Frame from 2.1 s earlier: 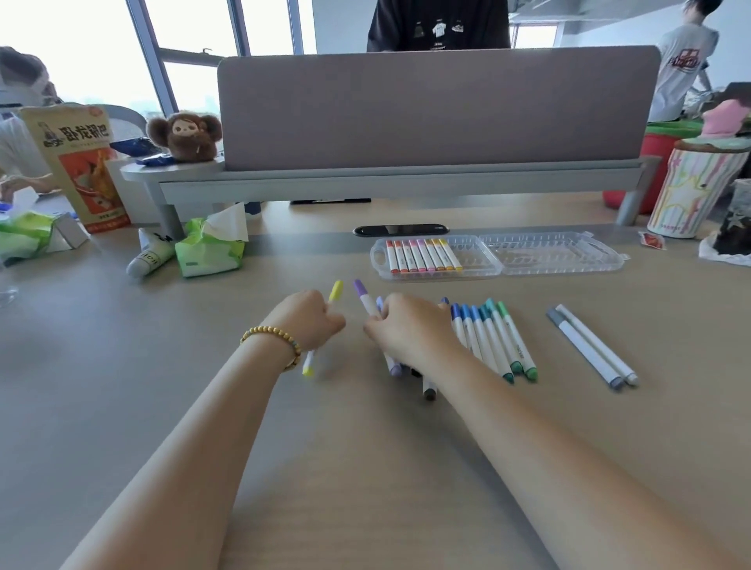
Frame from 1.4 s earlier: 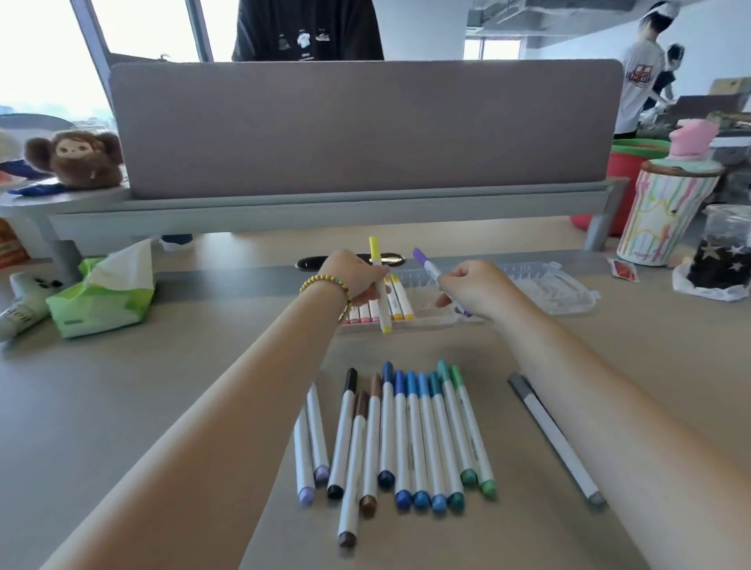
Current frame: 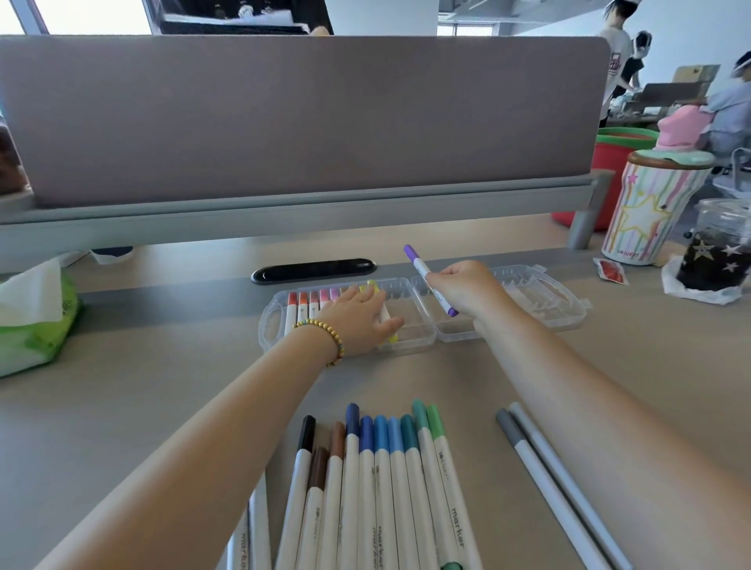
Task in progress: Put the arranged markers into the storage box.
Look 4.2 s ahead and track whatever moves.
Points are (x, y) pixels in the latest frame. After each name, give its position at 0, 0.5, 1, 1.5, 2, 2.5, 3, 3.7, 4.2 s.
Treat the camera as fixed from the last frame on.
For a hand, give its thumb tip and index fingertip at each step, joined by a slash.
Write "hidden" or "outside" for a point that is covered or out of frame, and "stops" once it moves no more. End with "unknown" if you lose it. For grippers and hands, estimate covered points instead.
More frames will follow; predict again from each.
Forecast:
purple marker: (431, 281) (405, 302) (392, 310) (391, 310) (393, 313) (393, 313) (391, 322) stops
lavender marker: (238, 543) (238, 543) (238, 543) (238, 543) (238, 543) (238, 543) (238, 543) (179, 534) (138, 524)
pale periwinkle marker: (259, 523) (259, 523) (259, 523) (259, 523) (259, 523) (259, 523) (259, 523) (259, 523) (245, 503)
left hand: (400, 318)/(385, 285) (389, 321)/(377, 294) (369, 326)/(364, 301) (362, 332)/(366, 301) (365, 330)/(364, 302) (362, 319)/(358, 294) (262, 376)/(256, 365) (200, 456)/(158, 504) (168, 460)/(121, 513)
right hand: (431, 278)/(436, 290) (408, 301)/(416, 303) (385, 303)/(404, 312) (387, 307)/(397, 321) (390, 297)/(394, 311) (387, 311)/(382, 299) (360, 333)/(351, 342) (308, 417)/(285, 424) (221, 471)/(286, 439)

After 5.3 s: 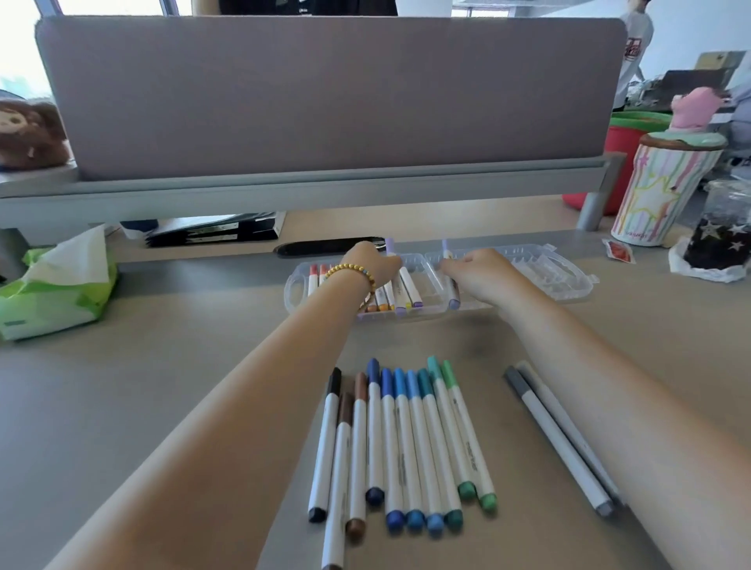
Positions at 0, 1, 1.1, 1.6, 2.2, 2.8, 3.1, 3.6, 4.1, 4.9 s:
lavender marker: (397, 276) (414, 282) (415, 281) (417, 282) (424, 290) (408, 283) stops
pale periwinkle marker: (449, 275) (448, 260) (450, 260) (453, 256) (458, 256) (435, 269) (416, 279) stops
black marker: (326, 444) (326, 444) (326, 444) (326, 444) (326, 444) (326, 444) (326, 444) (326, 444) (326, 444) (293, 437)
left hand: (392, 260)/(381, 274) (412, 261)/(392, 248) (418, 260)/(399, 249) (418, 264)/(398, 254) (425, 281)/(415, 266) (407, 286)/(397, 265) (396, 286)/(388, 264) (386, 291)/(388, 265) (374, 289)/(377, 283) (295, 400)/(264, 438)
right hand: (447, 262)/(463, 287) (442, 248)/(459, 267) (446, 249)/(462, 267) (447, 242)/(459, 266) (452, 243)/(466, 265) (429, 252)/(442, 280) (409, 272)/(427, 263) (421, 269)/(413, 270) (422, 280)/(413, 262) (367, 398)/(364, 390)

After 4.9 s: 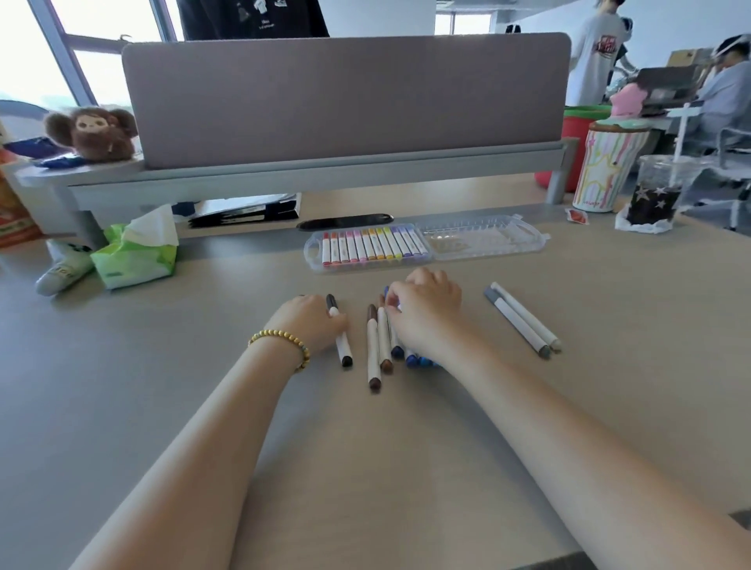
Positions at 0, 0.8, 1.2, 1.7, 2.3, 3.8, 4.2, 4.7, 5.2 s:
black marker: (339, 330) (307, 328) (338, 288) (419, 231) (430, 239) (429, 242) (424, 239) stops
dark brown marker: (373, 348) (373, 329) (403, 286) (464, 231) (460, 220) (439, 241) (439, 242) (433, 242) (431, 238)
left hand: (337, 310)/(321, 328) (317, 310)/(294, 325) (340, 275)/(328, 292) (416, 220)/(410, 237) (430, 229)/(410, 238) (422, 236)/(422, 227) (422, 240)/(420, 226) (409, 242)/(408, 226) (374, 285)/(362, 288)
right hand: (390, 298)/(386, 299) (359, 314)/(379, 303) (390, 277)/(411, 289) (458, 222)/(475, 236) (456, 210)/(473, 220) (433, 228)/(451, 242) (434, 236)/(430, 229) (430, 238)/(426, 234) (417, 250)/(410, 246)

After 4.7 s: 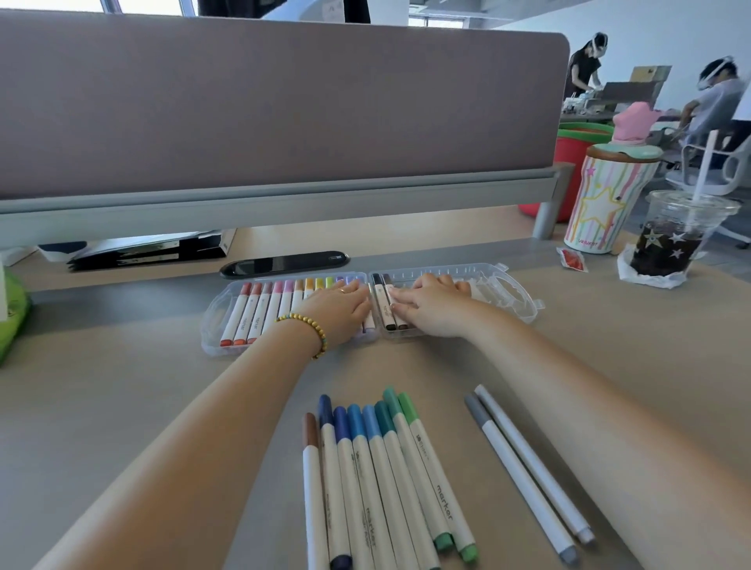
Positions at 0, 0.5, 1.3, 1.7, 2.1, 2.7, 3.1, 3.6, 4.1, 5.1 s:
reddish brown marker: (313, 494) (313, 494) (251, 489) (225, 483) (278, 390) (397, 292) (406, 298) (408, 293) (408, 302) (400, 302)
navy blue marker: (332, 482) (332, 482) (332, 482) (324, 470) (357, 379) (454, 281) (446, 279) (446, 277) (441, 286) (411, 300)
left hand: (363, 303)/(364, 277) (304, 388)/(290, 385) (253, 434)/(236, 425) (240, 434)/(202, 478) (288, 357)/(265, 395) (398, 273)/(372, 291) (406, 281)/(379, 287) (417, 298)/(402, 267) (407, 299)/(400, 275) (388, 301)/(379, 277)
right hand: (391, 299)/(388, 289) (365, 342)/(358, 327) (329, 427)/(333, 416) (300, 460)/(340, 426) (351, 376)/(372, 397) (457, 275)/(458, 293) (448, 272)/(453, 295) (449, 272)/(448, 291) (442, 278)/(450, 303) (416, 281)/(404, 286)

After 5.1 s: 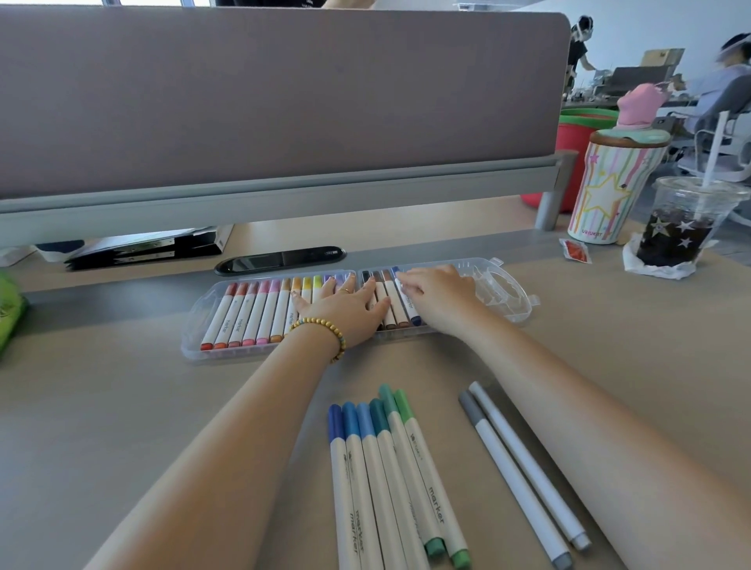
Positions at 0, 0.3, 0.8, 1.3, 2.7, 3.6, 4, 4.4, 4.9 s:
navy blue marker: (406, 296) (405, 297) (386, 356) stops
royal blue marker: (343, 491) (343, 491) (343, 491) (344, 485) (263, 479) (411, 287) (423, 309) (419, 296) (409, 304)
bright blue marker: (360, 489) (360, 489) (360, 489) (360, 489) (349, 451) (461, 269) (460, 265) (459, 270) (456, 279)
left hand: (383, 297)/(374, 272) (380, 302)/(374, 275) (340, 326)/(336, 305) (343, 470)/(317, 487) (274, 444)/(243, 487) (408, 270)/(384, 288) (418, 277)/(394, 278) (421, 293)/(413, 272) (407, 304)/(397, 278)
right hand: (410, 277)/(400, 281) (406, 284)/(394, 295) (407, 288)/(386, 285) (404, 377)/(377, 373) (332, 438)/(361, 413) (456, 254)/(467, 282) (455, 250)/(462, 276) (454, 256)/(463, 280) (457, 266)/(470, 293)

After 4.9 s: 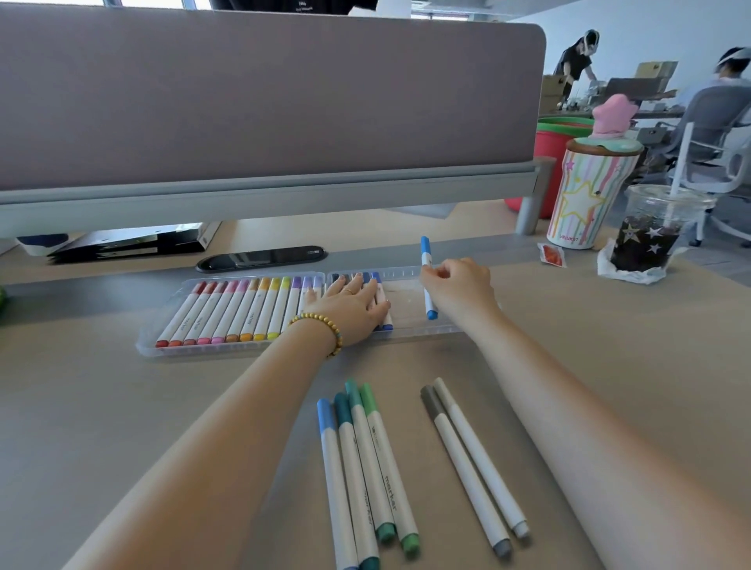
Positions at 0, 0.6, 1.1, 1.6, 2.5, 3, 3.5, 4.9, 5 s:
royal blue marker: (383, 302) (358, 305) (358, 305) (358, 305) (358, 305) (358, 305) (358, 305) hidden hidden
bright blue marker: (428, 279) (374, 302) (371, 303) (369, 305) (369, 305) (369, 305) (369, 305) hidden hidden
light blue marker: (336, 485) (336, 485) (336, 485) (336, 485) (282, 459) (276, 443) (287, 419) (386, 308) (386, 308)
dark teal marker: (356, 482) (356, 482) (356, 482) (356, 482) (356, 482) (346, 479) (355, 448) (421, 279) (420, 281)
left hand: (382, 302)/(374, 277) (345, 308)/(346, 282) (338, 316)/(339, 291) (336, 332)/(345, 322) (296, 426)/(267, 461) (286, 410)/(258, 454) (295, 389)/(276, 431) (392, 289)/(372, 262) (394, 296)/(377, 268)
right hand: (429, 266)/(440, 292) (364, 289)/(383, 294) (363, 288)/(355, 283) (372, 283)/(357, 275) (404, 377)/(379, 389) (325, 424)/(362, 419) (338, 404)/(363, 420) (423, 254)/(427, 286) (422, 257)/(425, 289)

